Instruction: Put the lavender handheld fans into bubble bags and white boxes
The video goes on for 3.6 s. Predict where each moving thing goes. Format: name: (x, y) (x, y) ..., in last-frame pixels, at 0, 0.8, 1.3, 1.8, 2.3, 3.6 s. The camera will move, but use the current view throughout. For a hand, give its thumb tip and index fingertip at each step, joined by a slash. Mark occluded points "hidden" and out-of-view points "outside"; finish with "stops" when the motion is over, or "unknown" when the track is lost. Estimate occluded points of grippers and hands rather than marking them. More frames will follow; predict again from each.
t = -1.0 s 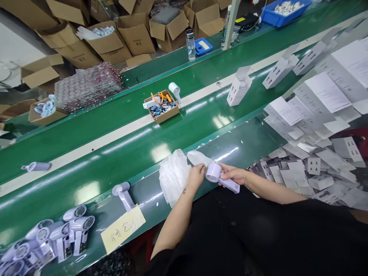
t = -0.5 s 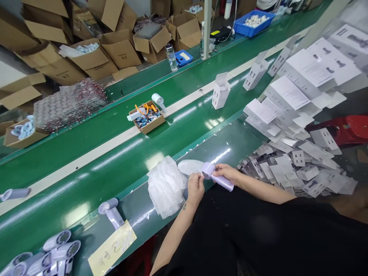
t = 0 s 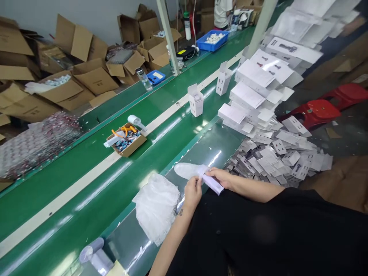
lavender handheld fan: (210, 180) (213, 167) (193, 172) (180, 160) (185, 157) (181, 161)
translucent bubble bag: (190, 171) (213, 167) (192, 171) (178, 160) (184, 154) (181, 161)
white product box: hidden (238, 113) (233, 121) (191, 159) (192, 160) (181, 163)
left hand: (201, 181)/(202, 181) (215, 173)/(212, 159) (190, 168)/(184, 166) (170, 159)/(167, 161) (187, 156)/(181, 155) (179, 166)/(177, 165)

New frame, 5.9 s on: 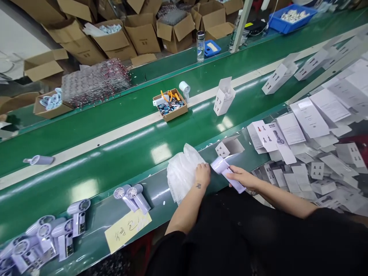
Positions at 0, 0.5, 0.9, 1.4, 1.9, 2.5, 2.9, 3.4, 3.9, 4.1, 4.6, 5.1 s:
lavender handheld fan: (228, 174) (228, 177) (230, 182) (233, 186) (240, 192) (248, 183) (240, 176) (243, 142) (241, 137) (236, 140) hidden hidden
translucent bubble bag: (193, 157) (205, 157) (206, 167) (216, 168) (214, 175) (239, 176) (235, 173) (232, 142) (233, 139) (230, 142) hidden hidden
white product box: (229, 148) (229, 148) (229, 148) (229, 148) (229, 148) (229, 148) (229, 148) (223, 141) (222, 143) (219, 143) (220, 104) (227, 96)
left hand: (207, 171)/(207, 168) (206, 171)/(204, 172) (213, 179)/(212, 177) (214, 176)/(214, 172) (227, 180)/(224, 181) (236, 179)/(231, 180) (232, 175)/(229, 167) (232, 142)/(225, 140) (241, 145)/(237, 135) (234, 145)/(232, 143) (183, 174)/(185, 175) unknown
right hand: (226, 175)/(223, 170) (227, 179)/(219, 171) (223, 180)/(222, 172) (227, 180)/(228, 175) (231, 178)/(232, 177) (247, 171)/(246, 174) (253, 160)/(247, 158) (232, 153)/(231, 137) (231, 151)/(229, 137) (232, 151)/(230, 136) (228, 109)/(230, 94) (222, 127)/(223, 125)

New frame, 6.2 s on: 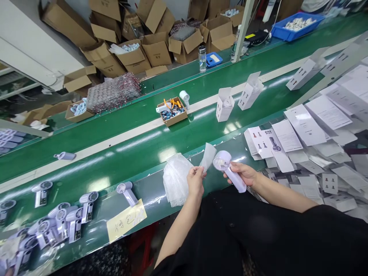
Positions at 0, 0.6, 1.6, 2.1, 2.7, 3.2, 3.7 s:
lavender handheld fan: (229, 170) (224, 178) (228, 187) (229, 174) (233, 164) (212, 163) (212, 154)
translucent bubble bag: (208, 157) (200, 156) (213, 175) (224, 166) (234, 163) (214, 162) (212, 154)
white product box: hidden hidden hidden (262, 140) (262, 140) (259, 144) (222, 157)
left hand: (204, 168)/(202, 169) (204, 169)/(203, 168) (224, 176)/(223, 177) (232, 169)/(230, 170) (238, 171)/(235, 160) (208, 158)/(205, 155) (203, 151)/(200, 150)
right hand: (230, 171)/(223, 165) (221, 177)/(220, 170) (225, 179)/(228, 182) (232, 176)/(231, 168) (244, 160)/(245, 161) (266, 160)/(266, 161) (227, 151)/(225, 150)

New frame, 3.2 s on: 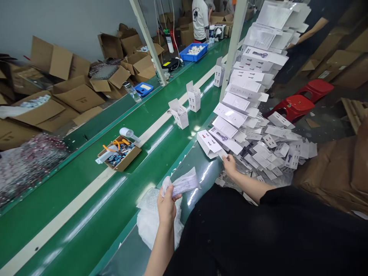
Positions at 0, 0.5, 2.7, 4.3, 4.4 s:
lavender handheld fan: (182, 185) (174, 180) hidden hidden hidden
lavender handheld fan: outside outside (124, 223) (204, 197) (202, 194)
translucent bubble bag: (181, 184) (172, 180) hidden hidden hidden
translucent bubble bag: hidden hidden (156, 207) (175, 185) (178, 178)
white product box: (210, 145) (188, 173) (174, 124) stops
left hand: (173, 185)/(171, 183) (162, 184)/(161, 182) (146, 216)/(153, 217) (193, 197)/(198, 193) (192, 197)/(197, 194)
right hand: (222, 155)/(223, 155) (188, 166)/(187, 165) (166, 183)/(169, 185) (199, 196)/(193, 182) (200, 191)/(197, 179)

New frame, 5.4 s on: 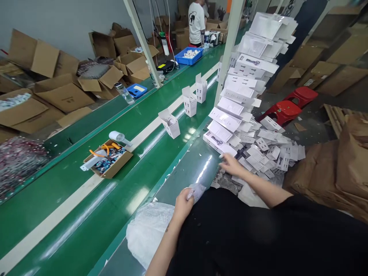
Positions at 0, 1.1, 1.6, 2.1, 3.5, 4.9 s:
lavender handheld fan: (195, 193) (183, 184) (165, 149) hidden hidden hidden
lavender handheld fan: outside outside outside outside (193, 209) (176, 180)
translucent bubble bag: (196, 192) (183, 184) (165, 149) hidden hidden hidden
translucent bubble bag: hidden hidden hidden (164, 212) (174, 201) (174, 182)
white product box: (218, 144) (183, 185) (165, 147) hidden (169, 131) (169, 131)
white product box: hidden hidden hidden hidden (206, 150) (208, 130)
left hand: (193, 195)/(195, 189) (181, 194)/(182, 184) (152, 209)/(153, 206) outside (182, 214)/(185, 213) (164, 181)/(161, 183)

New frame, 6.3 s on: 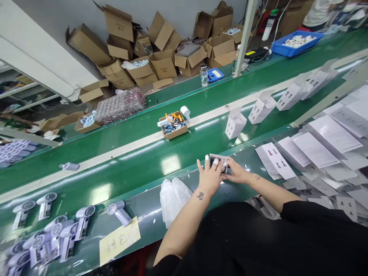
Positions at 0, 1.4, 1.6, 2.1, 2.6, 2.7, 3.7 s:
lavender handheld fan: (120, 212) (207, 184) (214, 194) (218, 210) (232, 200) (235, 198) (223, 185)
translucent bubble bag: hidden (184, 194) (187, 193) (191, 195) (216, 185) (232, 194) (227, 184)
white product box: (219, 164) (218, 129) stops
left hand: (226, 175)/(224, 161) (198, 213)/(197, 207) (189, 205)/(191, 204) (196, 202)/(198, 203) (224, 193)/(223, 196) (232, 191)/(228, 194) (224, 184)/(219, 176)
right hand: (223, 176)/(222, 164) (201, 180)/(204, 178) (210, 195)/(210, 185) (211, 210)/(211, 204) (234, 193)/(239, 195) (243, 196)/(247, 197) (295, 172)/(296, 172)

